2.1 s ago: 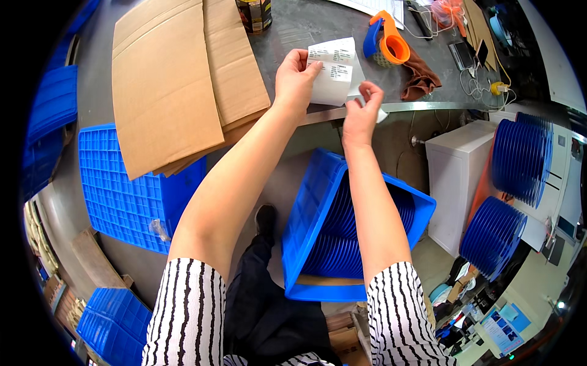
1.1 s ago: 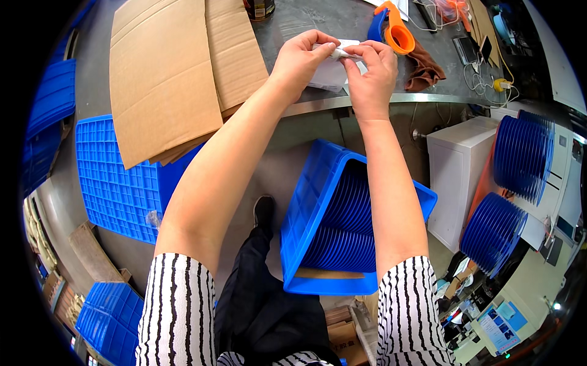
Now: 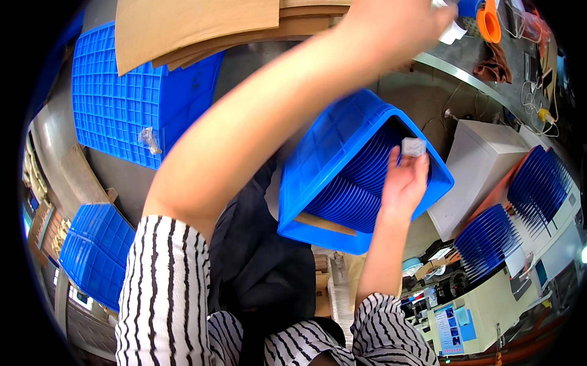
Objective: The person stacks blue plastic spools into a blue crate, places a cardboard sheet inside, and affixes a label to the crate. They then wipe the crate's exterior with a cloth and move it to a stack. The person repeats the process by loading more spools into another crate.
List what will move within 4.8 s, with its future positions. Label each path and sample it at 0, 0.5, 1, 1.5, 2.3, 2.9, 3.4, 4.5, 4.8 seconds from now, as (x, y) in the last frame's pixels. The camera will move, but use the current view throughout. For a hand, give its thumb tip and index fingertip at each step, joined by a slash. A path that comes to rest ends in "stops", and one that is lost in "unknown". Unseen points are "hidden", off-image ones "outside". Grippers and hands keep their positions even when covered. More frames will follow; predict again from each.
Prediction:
white label sheet: (449, 29) (469, 44) stops
small white label: (414, 146) (332, 191) (360, 243) (372, 270) (355, 242) (341, 228) (339, 222) hidden hidden
blue crate filled with spools: (362, 178) (362, 178) (362, 178) (362, 178) (359, 180) (358, 179) (358, 179) (346, 181) (342, 184)
left hand: (447, 17)/outside (322, 190)/(324, 186) (353, 244)/(362, 241) (369, 278)/(372, 273) (388, 217)/(395, 208) (377, 217)/(392, 215) (376, 217)/(392, 216) (376, 224)/(389, 216) (368, 232)/(379, 223)
right hand: (423, 157)/(422, 151) (336, 192)/(342, 191) (357, 246)/(363, 246) (372, 276)/(371, 266) (353, 250)/(351, 240) (342, 229)/(340, 228) (340, 224)/(338, 221) (373, 231)/(367, 217) (367, 238)/(361, 224)

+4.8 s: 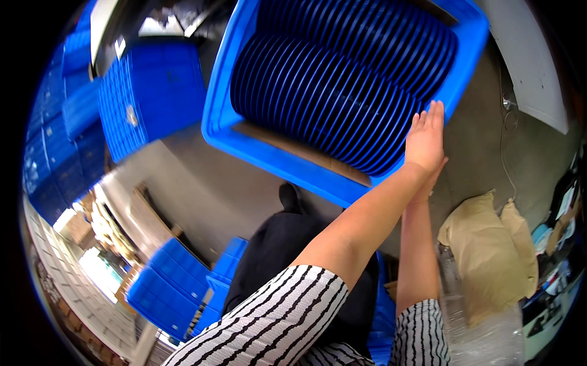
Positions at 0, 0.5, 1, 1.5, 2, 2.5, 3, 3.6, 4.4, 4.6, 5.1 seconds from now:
blue crate filled with spools: (339, 78) (286, 116) (281, 113) (230, 218) (189, 304) (135, 315) (104, 271) (94, 241) (93, 233) (97, 235) (112, 244)
left hand: (433, 137)/(435, 104) (307, 217)/(319, 196) (193, 121)/(215, 117) (196, 232)/(206, 222) (210, 306)/(213, 301) (186, 327)/(183, 319) (146, 297)/(144, 292) (127, 269)/(126, 264) (115, 249)/(116, 245) (118, 247)/(119, 243) (115, 226)/(119, 226)
right hand: (443, 158)/(422, 140) (395, 209)/(399, 200) (459, 69)/(443, 77) (465, 148)/(445, 132) (264, 277)/(276, 225) (78, 271)/(84, 248) (65, 203)/(73, 202) (72, 190)/(78, 190) (83, 201)/(87, 201) (91, 213)/(95, 212) (124, 248)/(126, 242)

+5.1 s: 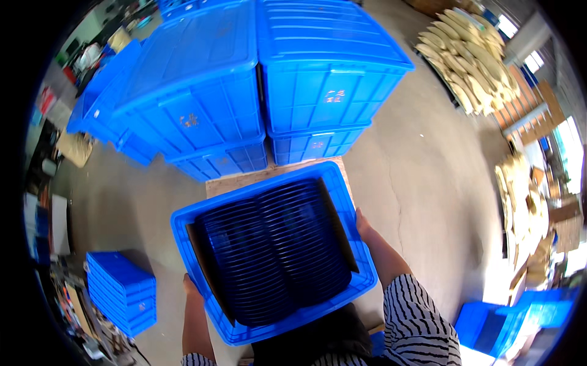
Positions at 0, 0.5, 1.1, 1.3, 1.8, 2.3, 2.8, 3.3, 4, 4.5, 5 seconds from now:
blue crate filled with spools: (273, 252) (298, 240) (316, 231) (328, 224) (324, 204) (331, 201) (318, 212) (296, 167) stops
left hand: (186, 269)/(197, 261) (238, 312)/(235, 314) (239, 281)/(231, 280) (267, 286)/(259, 285) (282, 262)/(275, 263) (295, 258)/(287, 257) (289, 260)/(277, 254) outside (195, 346)/(199, 344) (109, 306)/(111, 305) (94, 251)/(97, 252)
right hand: (355, 206)/(347, 214) (348, 214)/(357, 198) (360, 269)/(360, 269) (378, 242)/(380, 241) (377, 194)/(381, 194) (387, 193)/(394, 190) (353, 212)/(362, 195) (249, 343)/(244, 337) (215, 266)/(215, 262) (100, 231)/(103, 226) (152, 180)/(157, 178)

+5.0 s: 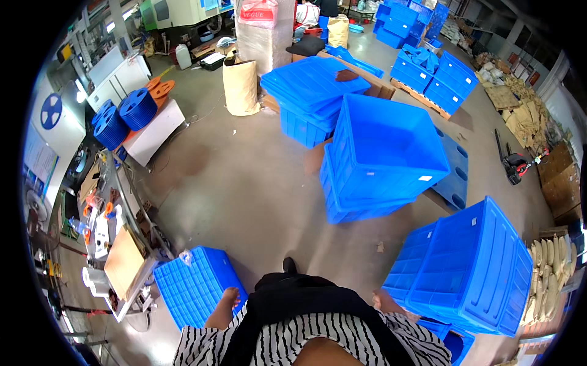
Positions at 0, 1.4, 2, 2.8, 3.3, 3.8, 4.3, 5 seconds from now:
blue crate lid with gold lettering: (314, 81) (314, 81) (320, 77) (319, 76) (323, 78) (324, 80) (325, 80) (318, 80)
brown cloth: (347, 75) (344, 72) (322, 58) (312, 63) (348, 73) (325, 64) (306, 70) (303, 88)
left hand: (244, 287)/(245, 288) (276, 87)/(273, 81) (282, 84)/(280, 79) (282, 79)/(278, 80) (281, 80)/(278, 79) (281, 82)/(277, 80) (283, 81)/(280, 80) (277, 79)/(277, 81)
right hand: (371, 296)/(373, 295) (344, 88)/(352, 85) (320, 70)/(321, 68) (305, 74)/(304, 73) (349, 87)/(351, 83) (323, 75)/(324, 72) (300, 77)/(300, 75) (297, 98)/(295, 95)

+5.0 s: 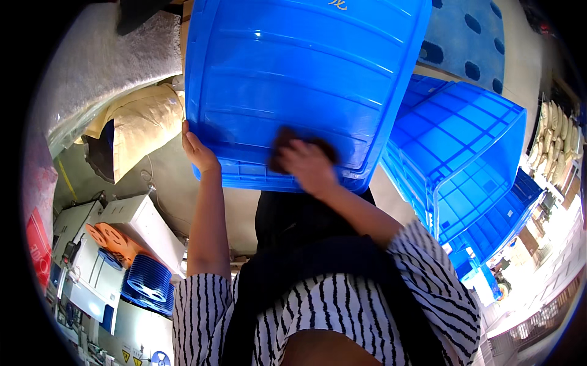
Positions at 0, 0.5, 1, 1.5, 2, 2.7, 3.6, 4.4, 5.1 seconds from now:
blue crate lid with gold lettering: (303, 69) (311, 84) (331, 63) (355, 126) outside (388, 298) (428, 332) (473, 270) (481, 245)
brown cloth: (301, 151) (234, 118) (389, 160) (417, 194) (360, 127) stops
left hand: (189, 132)/(187, 120) (191, 126)/(189, 114) (205, 124)/(193, 115) (159, 172)/(159, 171) outside outside (442, 320)/(447, 322) (475, 258)/(480, 253) (472, 229)/(470, 223)
right hand: (299, 165)/(287, 155) (227, 140)/(216, 132) (389, 157)/(388, 144) (415, 186)/(415, 159) (367, 148)/(363, 135) (366, 279)/(376, 258) (392, 311)/(392, 307) (451, 282)/(450, 276) (463, 247)/(460, 245)

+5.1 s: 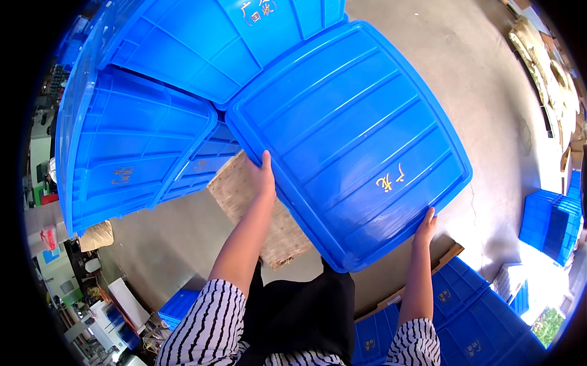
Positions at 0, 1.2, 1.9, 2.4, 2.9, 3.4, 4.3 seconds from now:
blue crate lid with gold lettering: (349, 146) (336, 149) (320, 152) (221, 166) (221, 166) hidden hidden
empty blue crate: (81, 175) (81, 175) (81, 175) (81, 175) (81, 175) (81, 175) (76, 193)
left hand: (265, 151)/(249, 149) (260, 156)/(249, 149) (266, 145)/(254, 142) (259, 282)/(260, 271) (162, 304)/(164, 299) (154, 304)/(159, 303) (73, 234)/(72, 231)
right hand: (431, 208)/(427, 208) (423, 211)/(422, 208) (433, 202)/(430, 197) (368, 238)/(385, 228) (189, 272)/(193, 262) (94, 189)/(102, 188) (78, 189)/(79, 175)

